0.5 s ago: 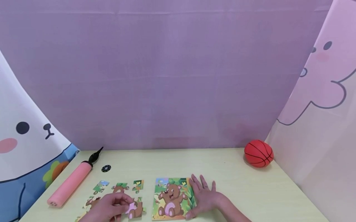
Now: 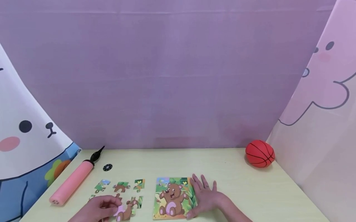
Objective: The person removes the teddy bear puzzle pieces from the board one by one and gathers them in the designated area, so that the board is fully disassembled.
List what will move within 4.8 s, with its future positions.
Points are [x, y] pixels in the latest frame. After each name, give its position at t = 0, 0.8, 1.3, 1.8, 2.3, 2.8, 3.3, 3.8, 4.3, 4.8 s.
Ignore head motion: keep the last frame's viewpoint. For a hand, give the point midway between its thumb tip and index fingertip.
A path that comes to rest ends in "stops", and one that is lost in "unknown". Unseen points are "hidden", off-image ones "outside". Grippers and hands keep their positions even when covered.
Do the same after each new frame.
pink and brown bear belly puzzle piece: [123, 213] [109, 217] [105, 218] stops
left hand: [119, 207] [105, 213] [102, 214] [106, 211] [126, 206] [147, 205] [162, 206] [170, 206] [176, 205] [182, 203]

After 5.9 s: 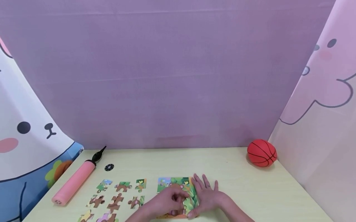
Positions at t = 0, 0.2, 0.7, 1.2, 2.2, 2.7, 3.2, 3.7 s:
green leafy corner puzzle piece: [187, 207] [187, 206] [187, 206] [181, 204] [159, 211] [147, 214] [137, 216] hidden
left hand: [186, 201] [186, 200] [185, 198] [179, 195] [156, 201] [145, 206] [136, 211] unknown

